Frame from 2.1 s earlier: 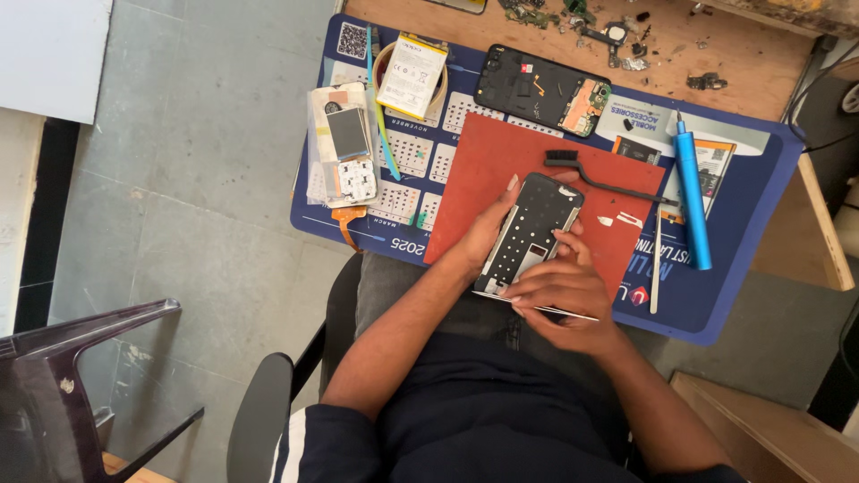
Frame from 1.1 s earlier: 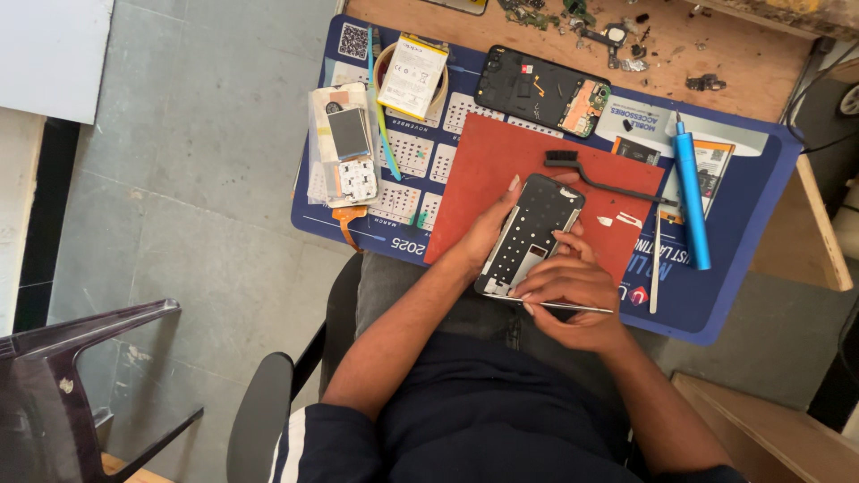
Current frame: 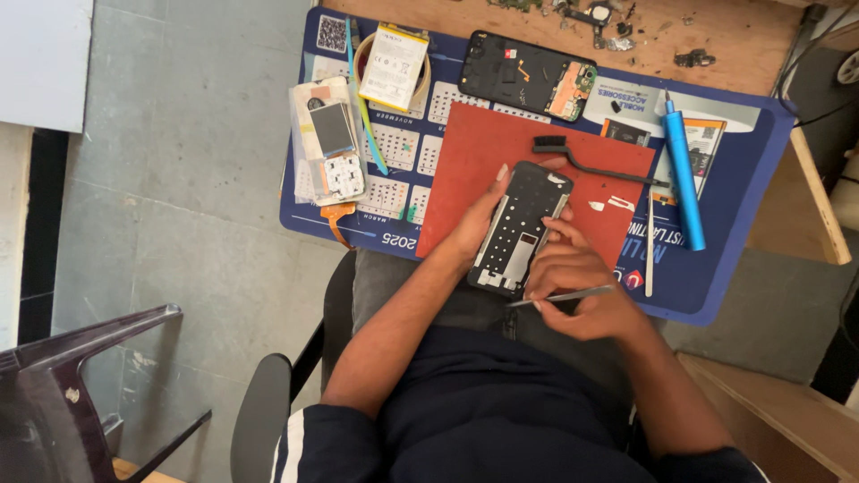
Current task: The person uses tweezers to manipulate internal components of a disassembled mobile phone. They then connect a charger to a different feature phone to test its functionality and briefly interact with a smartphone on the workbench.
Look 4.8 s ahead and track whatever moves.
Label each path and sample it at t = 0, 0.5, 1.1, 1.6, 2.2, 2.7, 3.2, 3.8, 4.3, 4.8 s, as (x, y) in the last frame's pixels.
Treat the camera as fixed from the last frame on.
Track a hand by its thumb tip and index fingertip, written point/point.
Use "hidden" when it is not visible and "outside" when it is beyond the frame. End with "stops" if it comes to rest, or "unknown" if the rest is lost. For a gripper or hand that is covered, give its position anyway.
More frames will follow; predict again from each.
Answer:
black and silver phone mid-frame: (521, 229) (510, 233) (502, 259) (512, 293) (522, 323) (521, 329) (519, 328) (459, 302) (498, 181) (507, 194)
metal tweezers: (561, 297) (663, 283) (606, 245) (607, 237) (607, 245) (602, 237) (602, 227) (576, 219) (620, 192) (625, 195)
black cleaning brush: (591, 169) (591, 169) (591, 169) (591, 169) (591, 169) (591, 169) (591, 169) (591, 169) (591, 169) (630, 149)
left hand: (499, 165)/(560, 165) (478, 175)/(523, 144) (527, 261)/(480, 192) (531, 293)/(488, 228) (545, 322)/(504, 243) (553, 321)/(510, 241) (550, 320)/(506, 240) (502, 286)/(501, 242) (440, 135)/(503, 109) (500, 165)/(514, 123)
right hand: (536, 302)/(545, 305) (638, 259)/(679, 248) (582, 230)/(588, 210) (582, 223)/(581, 207) (568, 229)/(567, 225) (561, 229)/(561, 234) (567, 223)/(561, 230) (566, 235)/(567, 208) (612, 209)/(628, 188) (633, 153)/(622, 141)

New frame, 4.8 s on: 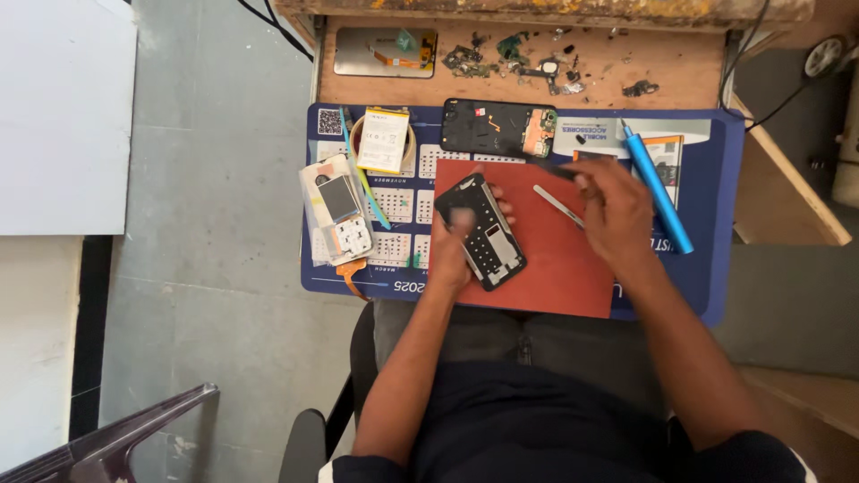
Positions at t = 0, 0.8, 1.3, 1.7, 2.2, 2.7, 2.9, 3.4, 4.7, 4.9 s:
black cleaning brush: (580, 176) (516, 212) (540, 254) (557, 278) (522, 328) (531, 238) (525, 249) (529, 317) (536, 292) (515, 296)
left hand: (468, 208)/(476, 172) (492, 219)/(476, 174) (487, 214)/(468, 173) (488, 214)/(469, 174) (487, 213)/(470, 171) (420, 208)/(469, 166) (421, 206)/(470, 169) (423, 210)/(477, 174) (421, 204)/(472, 167) (420, 202)/(470, 166)
right hand: (580, 179)/(568, 171) (541, 233)/(514, 199) (577, 301)/(552, 254) (584, 323)/(564, 277) (542, 342)/(520, 322) (538, 272)/(523, 237) (520, 271)/(500, 254) (562, 344)/(520, 303) (568, 323)/(529, 283) (541, 320)/(503, 276)

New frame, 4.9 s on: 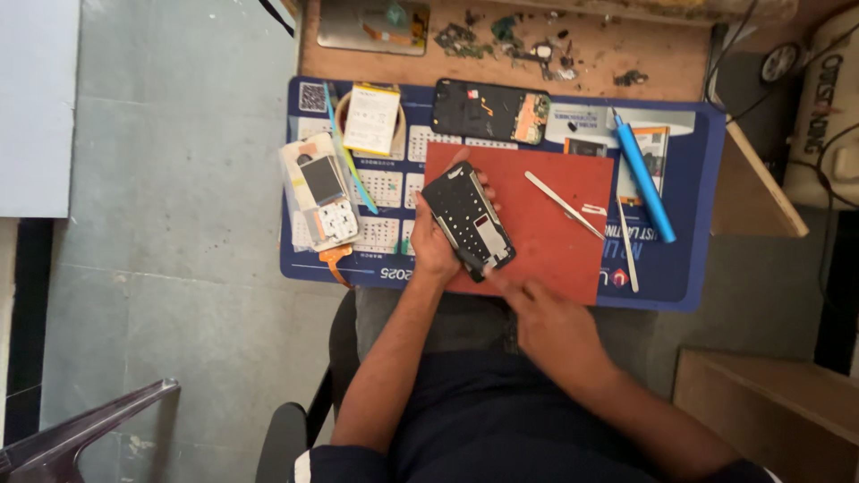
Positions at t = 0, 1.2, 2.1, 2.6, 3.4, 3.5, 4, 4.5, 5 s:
black and silver phone mid-frame: (468, 220) (466, 221) (467, 221) (473, 214) (489, 209) stops
black cleaning brush: (510, 287) (511, 304) (587, 225) (622, 156) (609, 142) stops
left hand: (411, 191)/(462, 155) (406, 197)/(453, 159) (405, 196)/(453, 156) (414, 201)/(446, 153) (437, 179)/(467, 159) stops
right hand: (532, 312)/(496, 267) (530, 331)/(503, 293) (578, 273)/(578, 227) (603, 197)/(607, 158) (494, 234)/(512, 178) (492, 234)/(511, 176) (489, 239)/(516, 177) stops

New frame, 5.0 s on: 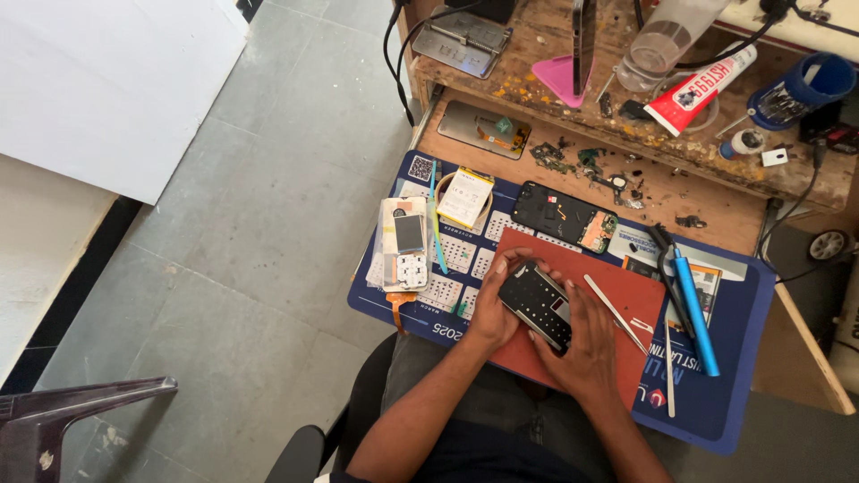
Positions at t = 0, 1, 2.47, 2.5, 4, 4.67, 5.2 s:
black and silver phone mid-frame: (540, 305) (589, 297) (572, 310) (571, 310) (558, 309) (571, 317) (575, 320)
left hand: (502, 262)/(529, 254) (565, 318)/(571, 299) (548, 304)/(548, 299) (548, 303)/(548, 298) (538, 300)/(533, 293) (549, 313)/(546, 302) (552, 316)/(550, 304)
right hand: (533, 334)/(572, 283) (564, 320)/(631, 283) (587, 325)/(592, 316) (587, 326)/(592, 318) (578, 324)/(586, 322) (587, 330)/(595, 329) (591, 334)/(601, 332)

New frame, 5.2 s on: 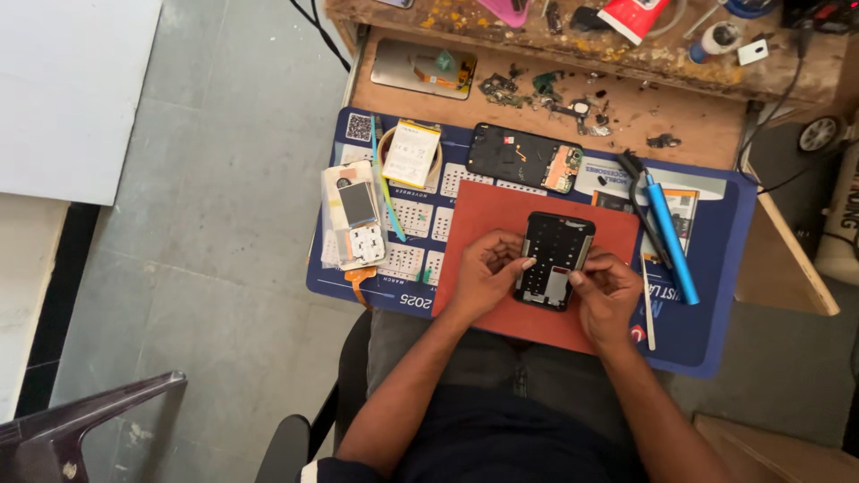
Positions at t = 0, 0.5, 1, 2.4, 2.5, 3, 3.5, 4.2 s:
black and silver phone mid-frame: (553, 262) (550, 260) (423, 157) (416, 119) (413, 110) (415, 127) (413, 137) (413, 137)
left hand: (530, 261)/(527, 249) (528, 256)/(524, 244) (401, 151)/(398, 138) (432, 149)/(393, 102) (425, 139)/(402, 101) (402, 133)/(389, 106) (371, 139)/(350, 113) (385, 235)/(330, 185)
right hand: (571, 273)/(581, 270) (569, 271)/(577, 267) (582, 254)/(572, 243) stops

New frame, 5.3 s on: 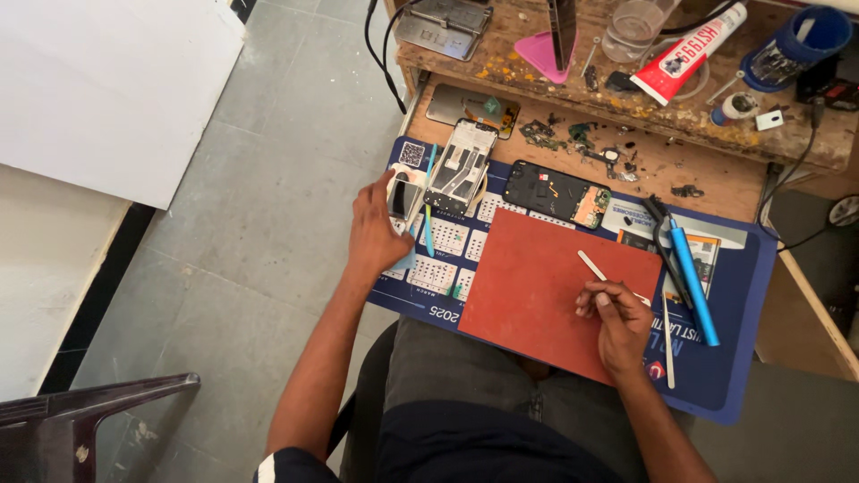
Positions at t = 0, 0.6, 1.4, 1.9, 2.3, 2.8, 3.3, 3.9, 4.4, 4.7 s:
left hand: (407, 233)/(388, 171) (411, 207)/(373, 156) (490, 355)/(471, 362) (515, 327)/(507, 324) unknown
right hand: (600, 295)/(589, 287) (601, 293)/(591, 286) (608, 283)/(606, 270) (593, 270)/(605, 243) unknown

